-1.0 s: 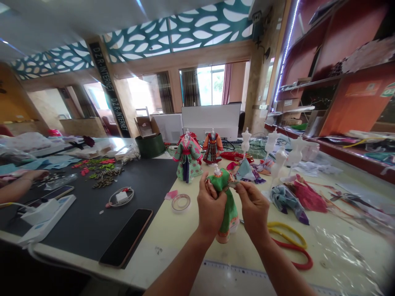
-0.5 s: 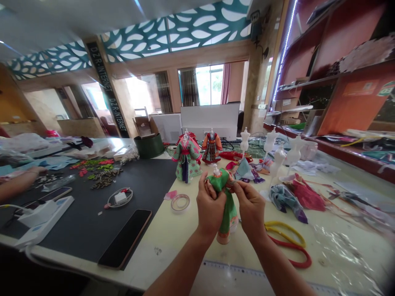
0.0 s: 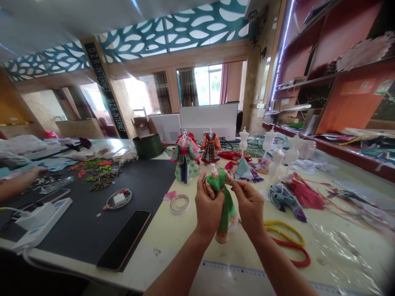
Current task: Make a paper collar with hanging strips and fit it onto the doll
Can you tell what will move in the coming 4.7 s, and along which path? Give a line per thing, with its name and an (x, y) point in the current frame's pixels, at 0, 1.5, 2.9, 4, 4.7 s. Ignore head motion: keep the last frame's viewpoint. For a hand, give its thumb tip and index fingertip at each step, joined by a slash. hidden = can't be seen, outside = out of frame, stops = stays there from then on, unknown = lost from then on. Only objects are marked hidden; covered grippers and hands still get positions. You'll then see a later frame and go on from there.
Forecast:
right hand: (233, 183)/(230, 183) (229, 191)/(224, 189) (230, 197)/(223, 192) (232, 202)/(226, 190) (234, 200)/(227, 190)

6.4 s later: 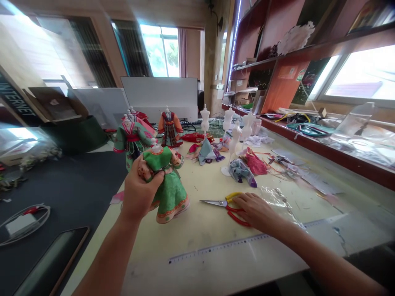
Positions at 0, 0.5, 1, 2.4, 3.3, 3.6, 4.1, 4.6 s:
doll in green dress with orange trim: hidden (164, 188) hidden (175, 176) (176, 176) (177, 177) (180, 177) (180, 177)
scissors with red and yellow handles: (231, 206) (219, 194) (197, 207) stops
right hand: (239, 208)/(233, 205) (231, 194)/(232, 194) (255, 206)/(253, 209) (183, 167)/(184, 170) (183, 168)/(185, 170) (182, 167)/(185, 171) (185, 168)/(187, 174) (186, 169)/(187, 175)

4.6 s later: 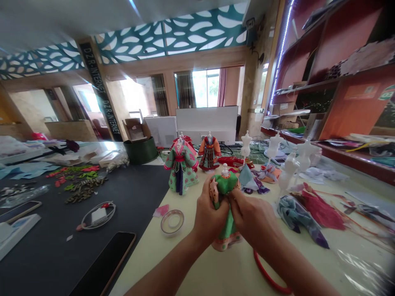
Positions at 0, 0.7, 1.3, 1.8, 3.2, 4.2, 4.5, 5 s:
doll in green dress with orange trim: (226, 208) (227, 208) (226, 207) (226, 207) (228, 208) (230, 211) (230, 209) (243, 218)
small white tape strip: hidden hidden (229, 195) (229, 195) (238, 195) (253, 188) (258, 185) (256, 183)
left hand: (226, 198)/(216, 174) (223, 196)/(214, 173) (222, 196)/(213, 173) (222, 197)/(213, 173) (225, 198)/(214, 173) (225, 200)/(213, 174) (225, 199)/(214, 176) (251, 223)/(235, 190)
right hand: (232, 200)/(233, 206) (233, 198)/(231, 203) (236, 198)/(230, 203) (235, 200)/(233, 203) (243, 196)/(237, 204) (239, 202)/(238, 206) (257, 189)/(257, 191) (246, 184)/(246, 183)

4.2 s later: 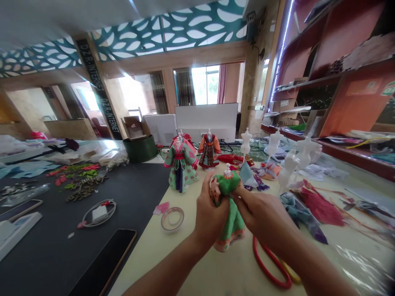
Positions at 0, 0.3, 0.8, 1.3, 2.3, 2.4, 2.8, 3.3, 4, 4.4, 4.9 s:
doll in green dress with orange trim: (230, 208) (230, 206) (243, 215) (252, 229) (217, 199) (216, 197) stops
small white tape strip: (253, 185) (258, 182) (256, 180) (269, 181) (250, 184) (241, 191) (238, 191) (234, 191) (237, 190) (233, 194) (233, 189)
left hand: (225, 197)/(213, 172) (225, 196)/(214, 173) (250, 219)/(234, 187) (229, 187)/(225, 175) (218, 183)/(210, 171) (217, 182)/(208, 170) stops
right hand: (239, 199)/(237, 203) (257, 186)/(256, 188) (245, 181)/(246, 180) (260, 185)/(253, 184) (246, 188)/(242, 184) (239, 193)/(235, 190) (224, 199)/(220, 194) (224, 194)/(220, 191) (229, 192)/(234, 198) (225, 197)/(227, 200) (223, 192)/(222, 195)

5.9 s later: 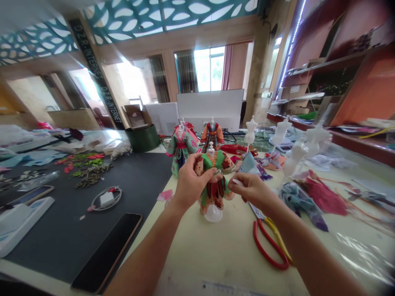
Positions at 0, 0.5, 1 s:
right hand: (227, 185)/(231, 190) (229, 180)/(227, 181) (253, 164)/(250, 157)

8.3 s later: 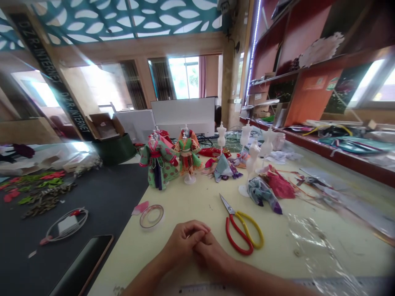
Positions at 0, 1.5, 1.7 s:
right hand: (190, 241)/(191, 246) (274, 216)/(266, 216) (272, 219)/(267, 221)

